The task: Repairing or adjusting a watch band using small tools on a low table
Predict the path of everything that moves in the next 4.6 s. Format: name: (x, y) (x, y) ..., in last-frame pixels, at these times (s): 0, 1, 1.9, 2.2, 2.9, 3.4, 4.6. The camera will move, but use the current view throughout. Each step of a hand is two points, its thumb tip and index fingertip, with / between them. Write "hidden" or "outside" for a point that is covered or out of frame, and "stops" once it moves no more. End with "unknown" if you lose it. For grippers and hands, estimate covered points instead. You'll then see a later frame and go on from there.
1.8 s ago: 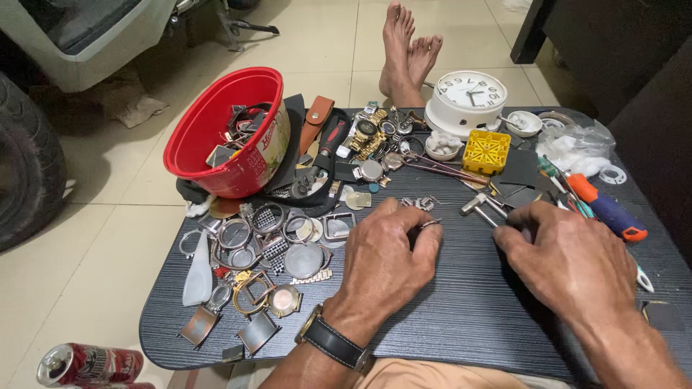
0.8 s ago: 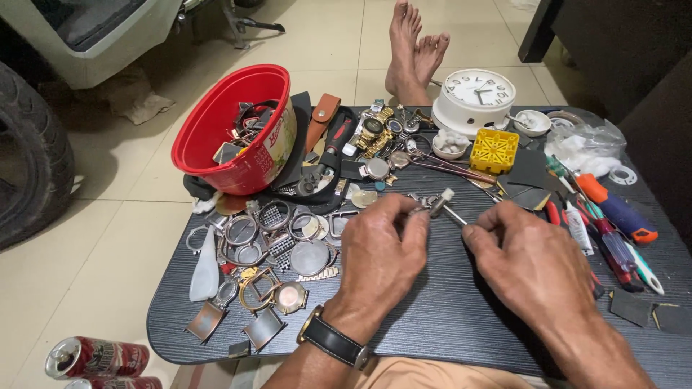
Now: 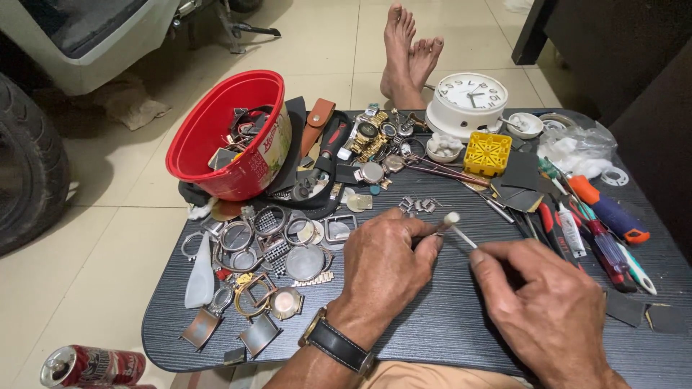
small watchmaker's hammer: (463, 236) (468, 231) (476, 221) (471, 225) (454, 237) (486, 227) (486, 224)
small metal watch band piece: (435, 233) (435, 233) (435, 232) (433, 231) (430, 233) (417, 217) (435, 235)
left hand: (434, 241)/(434, 231) (435, 241)/(431, 234) (432, 238)/(432, 237) (431, 239)/(427, 237) (432, 240)/(427, 235) (426, 221)/(422, 223) (428, 243)/(430, 239)
right hand: (484, 259)/(484, 258) (488, 256)/(487, 252) (490, 245)/(500, 244) (491, 249)/(495, 245) (477, 257)/(479, 255) (509, 248)/(512, 244) (503, 239)/(522, 249)

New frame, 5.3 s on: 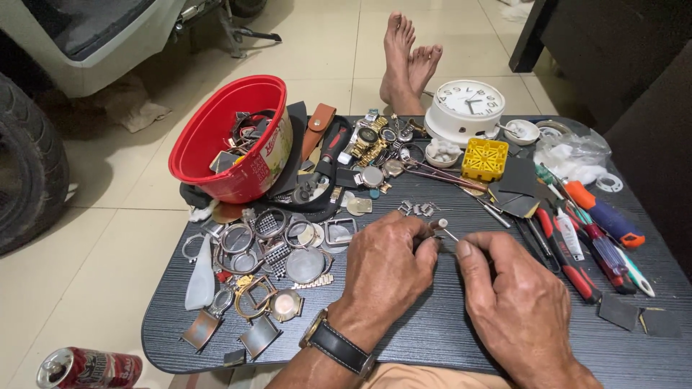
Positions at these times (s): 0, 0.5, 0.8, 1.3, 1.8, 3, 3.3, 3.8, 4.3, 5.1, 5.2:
small watchmaker's hammer: (450, 234) (442, 243) (453, 235) (462, 231) (459, 232) (484, 232) (487, 238) (488, 230) (456, 231) stops
small metal watch band piece: (431, 238) (428, 240) (432, 236) (434, 236) (432, 237) (417, 217) (411, 222) (422, 229) (431, 236) stops
left hand: (430, 244)/(427, 242) (428, 245)/(426, 241) (432, 246)/(426, 244) (426, 246)/(423, 245) (427, 246)/(424, 246) (419, 224)/(418, 226) (419, 227)/(418, 225) (431, 235)/(432, 239) (431, 245)/(423, 244) (433, 245)/(421, 248) (425, 245)/(421, 242)
right hand: (466, 254)/(470, 251) (461, 261)/(467, 261) (470, 254)/(477, 256) (477, 251)/(484, 251) (476, 249)/(482, 251) (502, 246)/(511, 249) (504, 255)/(508, 254) (505, 244)/(514, 246) (474, 249)/(477, 249) stops

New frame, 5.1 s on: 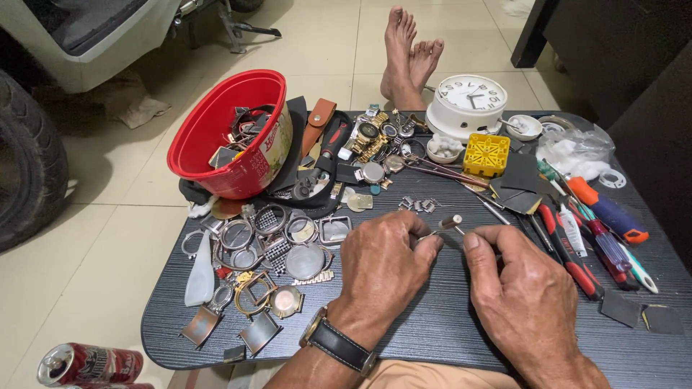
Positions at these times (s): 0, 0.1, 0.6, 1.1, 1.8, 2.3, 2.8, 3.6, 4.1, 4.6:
small watchmaker's hammer: (458, 229) (455, 229) (451, 234) (464, 218) (464, 218) (452, 233) (460, 224) (483, 225) (563, 291) (563, 291)
left hand: (433, 242)/(421, 244) (425, 242)/(421, 239) (424, 244)/(417, 241) (425, 245)/(419, 243) (420, 243)/(414, 242) (417, 244)/(417, 243) (418, 244)/(416, 244) (421, 225)/(423, 227) (426, 241)/(432, 220) (428, 238)/(430, 220)
right hand: (474, 246)/(478, 248) (472, 247)/(475, 249) (467, 246)/(473, 247) (478, 235)/(482, 232) (479, 236)/(481, 232) (465, 244)/(467, 247) (475, 237)/(480, 243) (494, 238)/(494, 232) (448, 230)/(445, 216) (456, 219)/(447, 214)

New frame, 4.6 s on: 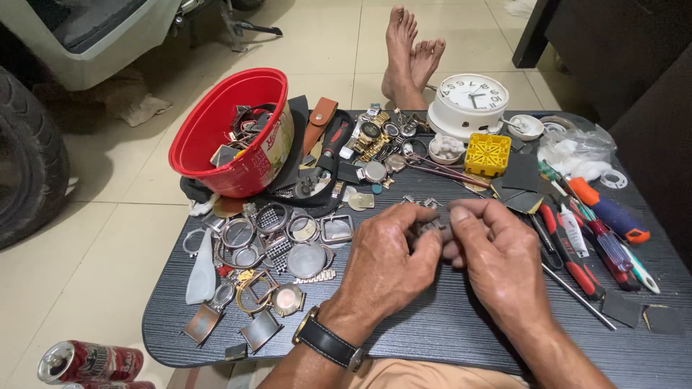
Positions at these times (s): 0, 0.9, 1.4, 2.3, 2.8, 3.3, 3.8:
small metal watch band piece: (430, 227) (425, 211) (422, 209) (429, 206) (429, 207) (428, 212) (425, 215)
left hand: (429, 236)/(431, 219) (415, 218)/(422, 214) (413, 215)/(420, 210) (417, 210)/(426, 211) (418, 211)/(426, 216) (417, 212)/(425, 217) (413, 208)/(425, 222)
right hand: (457, 217)/(448, 213) (435, 220)/(437, 212) (441, 215)/(448, 199) (435, 213)/(438, 201) (436, 215)/(436, 205) (435, 222)/(436, 207) (436, 221)/(435, 208)

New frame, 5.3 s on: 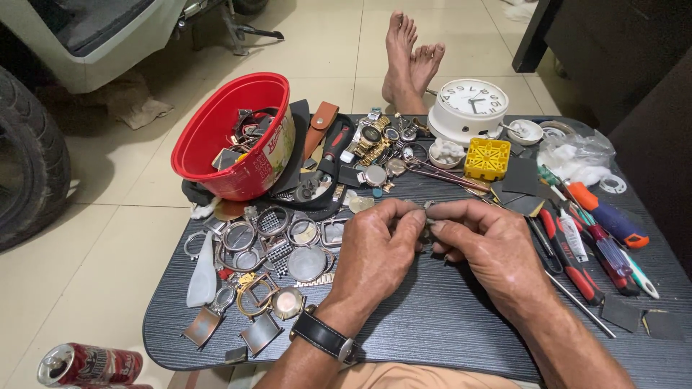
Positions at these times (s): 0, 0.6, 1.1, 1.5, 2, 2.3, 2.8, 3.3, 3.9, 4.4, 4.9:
small metal watch band piece: (428, 223) (427, 217) (430, 220) (429, 211) (429, 217) (427, 217) (430, 218) (410, 211) hidden hidden hidden
left hand: (416, 218)/(425, 220) (412, 218)/(423, 217) (412, 220)/(424, 221) (412, 219)/(423, 221) (414, 220)/(426, 223) (414, 220)/(425, 225) (420, 223)/(425, 230) (401, 213)/(412, 218) stops
right hand: (432, 228)/(430, 211) (438, 222)/(447, 198) (444, 225)/(436, 208) (436, 220)/(436, 202) (437, 223)/(439, 210) (435, 224)/(436, 211) (437, 237)/(434, 219) (446, 228)/(442, 212) (444, 216)/(441, 222) (445, 215)/(443, 216) (443, 215)/(439, 215)

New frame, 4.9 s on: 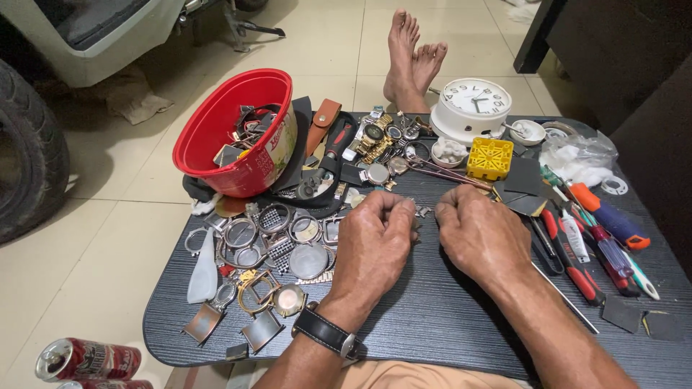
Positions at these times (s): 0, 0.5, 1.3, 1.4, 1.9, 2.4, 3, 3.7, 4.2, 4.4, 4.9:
right hand: (446, 215)/(442, 214) (454, 211)/(448, 210) (436, 221)/(435, 203) (435, 217)/(446, 197) (432, 216)/(450, 198) (434, 215)/(452, 201) (433, 226)/(438, 204) (415, 221)/(423, 211) (423, 217)/(426, 210) stops

